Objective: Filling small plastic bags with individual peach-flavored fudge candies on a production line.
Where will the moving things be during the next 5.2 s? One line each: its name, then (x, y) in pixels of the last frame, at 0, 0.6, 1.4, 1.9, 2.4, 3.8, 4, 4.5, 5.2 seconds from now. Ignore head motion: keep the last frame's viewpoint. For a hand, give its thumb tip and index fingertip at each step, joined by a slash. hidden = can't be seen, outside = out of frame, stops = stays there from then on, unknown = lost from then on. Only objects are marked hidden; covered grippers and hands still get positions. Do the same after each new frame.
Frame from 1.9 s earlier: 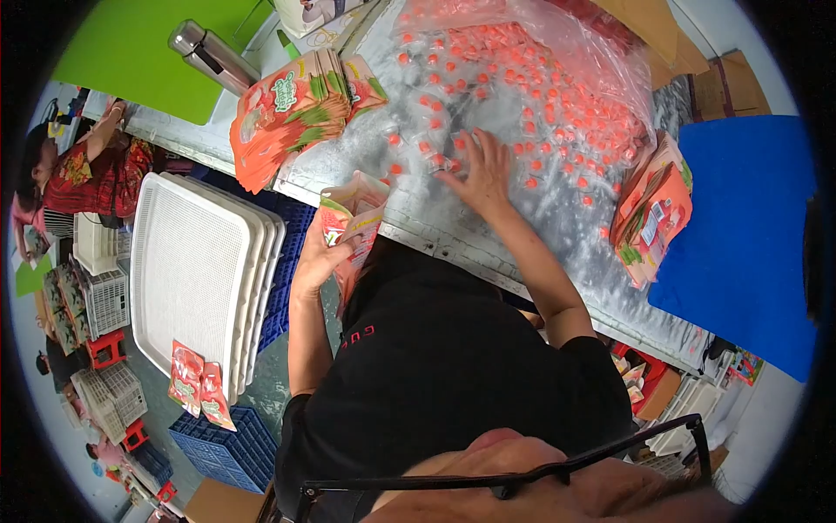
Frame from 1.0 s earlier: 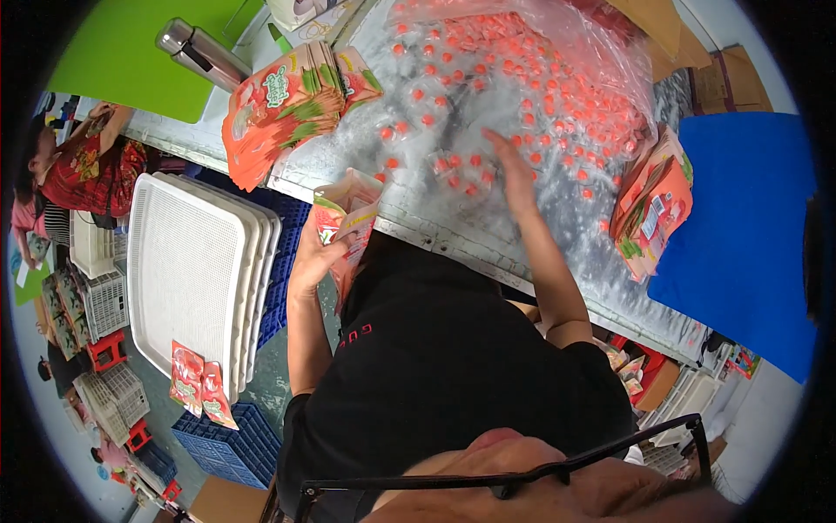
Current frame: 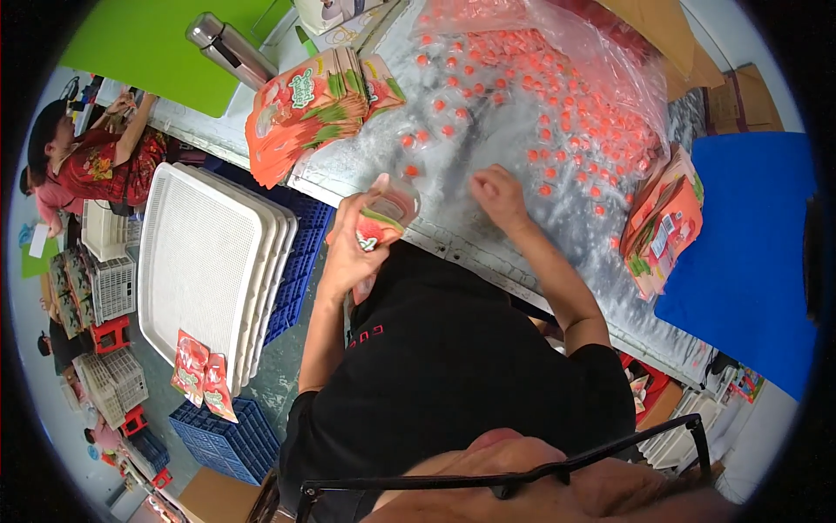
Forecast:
peach fudge pouch: (381, 229) (397, 216) (326, 219) (333, 217) (376, 199) (349, 206) (343, 208) (335, 208) (358, 196)
handful of wrapped peach candies: (485, 188) (448, 183) hidden hidden hidden hidden hidden hidden hidden
handful of wrapped peach candies: hidden (440, 125) (434, 128) (427, 151) (438, 142) hidden hidden hidden hidden
handful of wrapped peach candies: hidden hidden hidden hidden hidden (438, 147) (430, 162) (425, 170) (430, 162)
left hand: (380, 242)/(373, 195) (422, 233)/(392, 185) (347, 215)/(303, 196) (353, 218)/(311, 193) (395, 215)/(358, 171) (367, 213)/(325, 180) (361, 216)/(318, 184) (352, 211)/(311, 183) (376, 203)/(334, 172)
right hand: (474, 182)/(475, 177) (425, 175)/(426, 159) (418, 138)/(421, 109) (411, 167)/(405, 144) (440, 109)/(434, 110) (451, 128)/(447, 107) (488, 106)/(494, 92) (419, 172)/(420, 137) (428, 158)/(432, 155)

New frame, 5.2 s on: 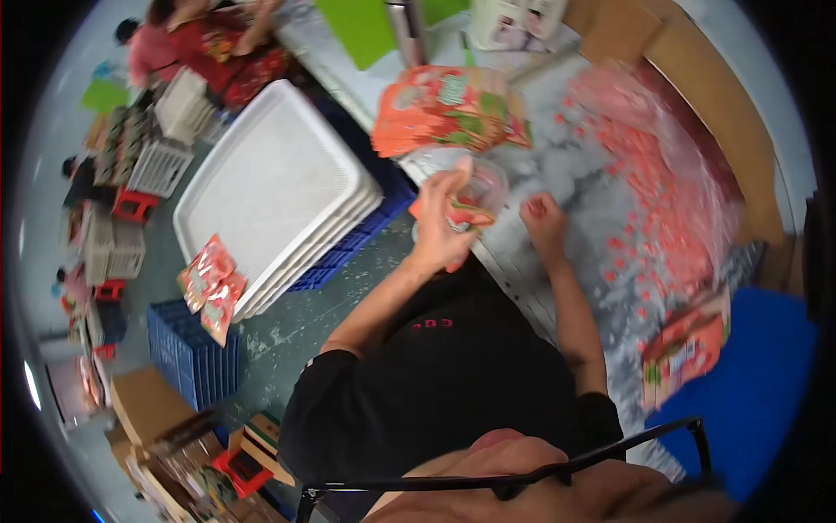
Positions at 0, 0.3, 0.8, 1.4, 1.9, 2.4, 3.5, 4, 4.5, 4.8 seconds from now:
peach fudge pouch: (468, 207) (496, 208) (521, 202) (491, 233) (500, 233) (486, 226) (486, 220) (483, 224) (479, 222) (478, 214)
handful of wrapped peach candies: (534, 209) (565, 192) hidden hidden hidden hidden hidden hidden hidden hidden
left hand: (477, 220)/(460, 175) (503, 231)/(492, 180) (532, 232)/(503, 169) (490, 258)/(510, 184) (510, 247)/(519, 208) (488, 204)/(487, 201) (473, 190)/(481, 189) (473, 192)/(479, 196) (476, 189)/(481, 177) (472, 186)/(474, 173)
right hand: (527, 205)/(532, 204) (572, 163)/(571, 158) (574, 181)/(565, 163) (522, 257)/(510, 248) (524, 239)/(521, 241) (519, 202)/(517, 188) (525, 191)/(526, 198) (524, 189)/(523, 181) (512, 187)/(510, 177) (505, 185)/(504, 175)

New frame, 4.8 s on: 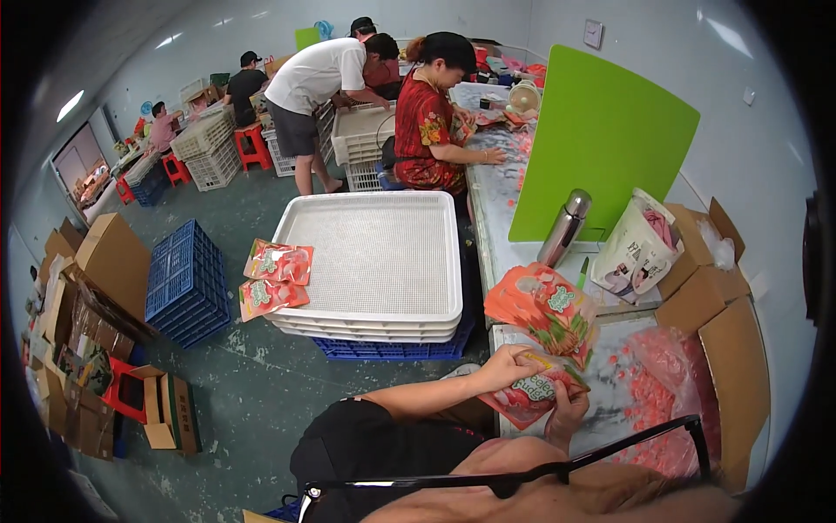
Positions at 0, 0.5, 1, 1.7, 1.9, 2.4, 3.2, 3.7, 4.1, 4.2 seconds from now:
peach fudge pouch: (533, 390) (528, 389) (527, 381) (467, 305) (408, 253) (289, 239) stops
peach fudge pouch: (551, 295) (551, 295) (551, 295) (551, 295) (551, 295) (551, 295) (551, 295) (551, 295) (572, 336) (557, 349)
left hand: (539, 370)/(544, 362) (535, 366)/(538, 368) (524, 348)/(539, 352) (435, 292)/(467, 287) (372, 248)/(390, 235) (303, 246)/(280, 237) (485, 300)/(486, 286) (575, 322)/(568, 314) (563, 379)/(559, 375) (559, 391)/(554, 385)
right hand: (558, 382)/(562, 375) (559, 382)/(563, 374) (567, 367)/(566, 367) (452, 335)/(465, 293) (466, 334)/(479, 292) (552, 395)/(556, 386) (538, 411)/(543, 403) (539, 446)/(544, 439) (565, 401)/(577, 386) (560, 402)/(571, 388)

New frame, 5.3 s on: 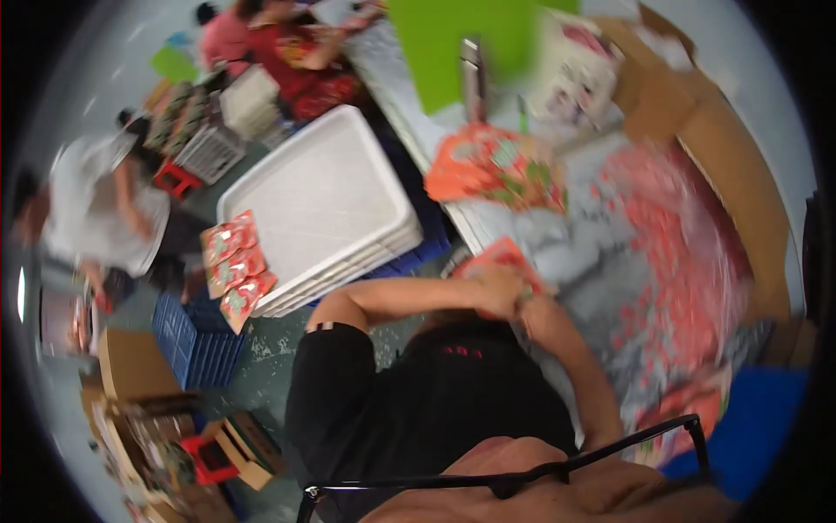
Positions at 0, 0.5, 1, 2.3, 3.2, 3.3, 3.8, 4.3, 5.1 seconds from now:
peach fudge pouch: (499, 272) (496, 286) (530, 316) (502, 280) (540, 296) (542, 293) (537, 281) (529, 280) (517, 269)
handful of wrapped peach candies: hidden hidden hidden hidden hidden hidden hidden (602, 294) (581, 282)
left hand: (513, 315)/(508, 298) (537, 298)/(530, 295) (511, 338)/(556, 312) (490, 296)/(523, 256) (524, 311)/(558, 272) (531, 313)/(560, 271) (531, 300)/(547, 245) (525, 298)/(539, 245) (517, 289)/(525, 236)
right hand: (525, 318)/(526, 316) (491, 318)/(492, 303) (524, 344)/(532, 326) (569, 322)/(591, 301) (619, 290)/(606, 283) (615, 287)/(598, 278) (622, 291)/(635, 285) (621, 295)/(623, 280) (565, 289)/(583, 268)

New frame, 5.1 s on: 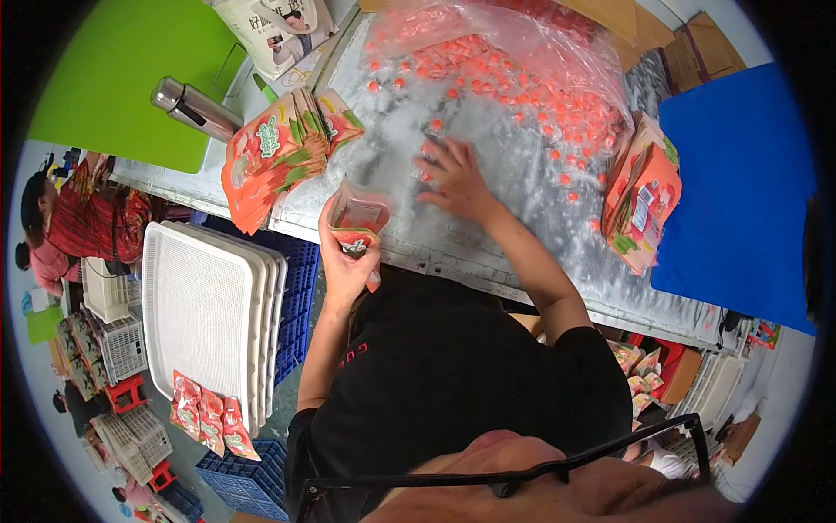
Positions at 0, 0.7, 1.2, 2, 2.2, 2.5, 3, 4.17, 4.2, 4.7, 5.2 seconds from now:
peach fudge pouch: (358, 228) (362, 226) (367, 221) (395, 220) (375, 209) (362, 216) (360, 224) (328, 236) stops
handful of wrapped peach candies: (435, 170) (445, 192) (445, 198) (402, 201) hidden hidden hidden hidden hidden hidden hidden
handful of wrapped peach candies: hidden hidden hidden hidden hidden hidden (454, 152) (463, 177) (464, 178) (462, 182) (435, 185)
left hand: (374, 242)/(336, 195) (377, 240)/(340, 190) (381, 241)/(344, 189) (403, 238)/(380, 184) (396, 226)/(351, 180) (380, 232)/(336, 190) (377, 238)/(340, 195) (350, 242)/(304, 214) stops
right hand: (427, 189)/(426, 157) (441, 202)/(445, 165) (436, 206)/(432, 196) (404, 193)/(389, 175) (425, 167)/(417, 138) (414, 101)/(418, 70) (467, 144)/(471, 117) (482, 155)/(471, 141) (484, 158)/(474, 143) (501, 157)/(501, 136) (425, 202)/(413, 165)

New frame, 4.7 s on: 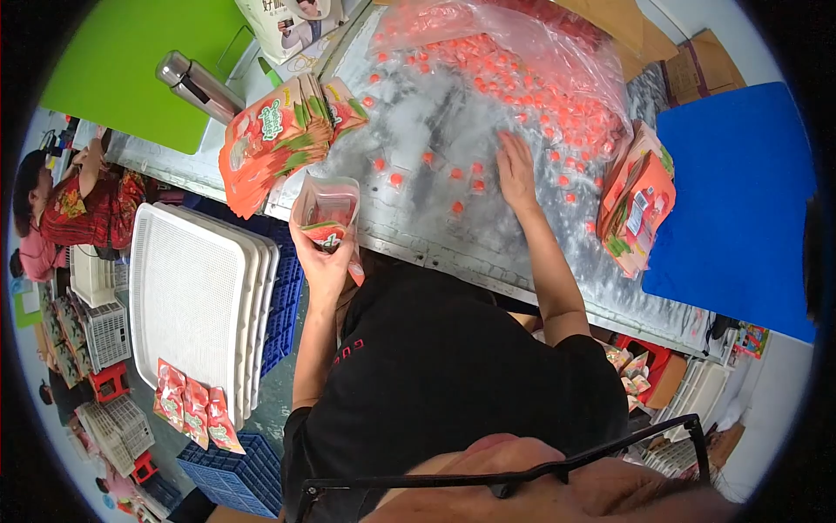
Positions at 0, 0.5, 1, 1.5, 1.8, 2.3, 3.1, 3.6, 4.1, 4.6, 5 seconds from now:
peach fudge pouch: (329, 222) (331, 220) (359, 215) (392, 201) (390, 199) (369, 196) (383, 219) (374, 222) (374, 221) (364, 219) (372, 227)
handful of wrapped peach candies: (461, 178) (435, 179) (454, 163) (412, 162) (400, 182) hidden hidden hidden hidden hidden hidden
left hand: (350, 231)/(305, 197) (352, 230)/(306, 196) (372, 225)/(331, 182) (407, 220)/(375, 168) (413, 217)/(373, 166) (405, 205)/(342, 169) (395, 241)/(391, 188) (384, 229)/(376, 195) (388, 226)/(380, 198) (366, 231)/(357, 209) (344, 224)/(351, 219)
right hand: (502, 155)/(503, 135) (424, 195)/(415, 157) (432, 169)/(433, 157) (418, 144)/(404, 123) (410, 157)/(399, 128) (390, 203)/(378, 161) (422, 241)/(405, 230) (403, 228)/(404, 228) (414, 229)/(406, 226) (404, 212)/(389, 190) (399, 194)/(392, 185)

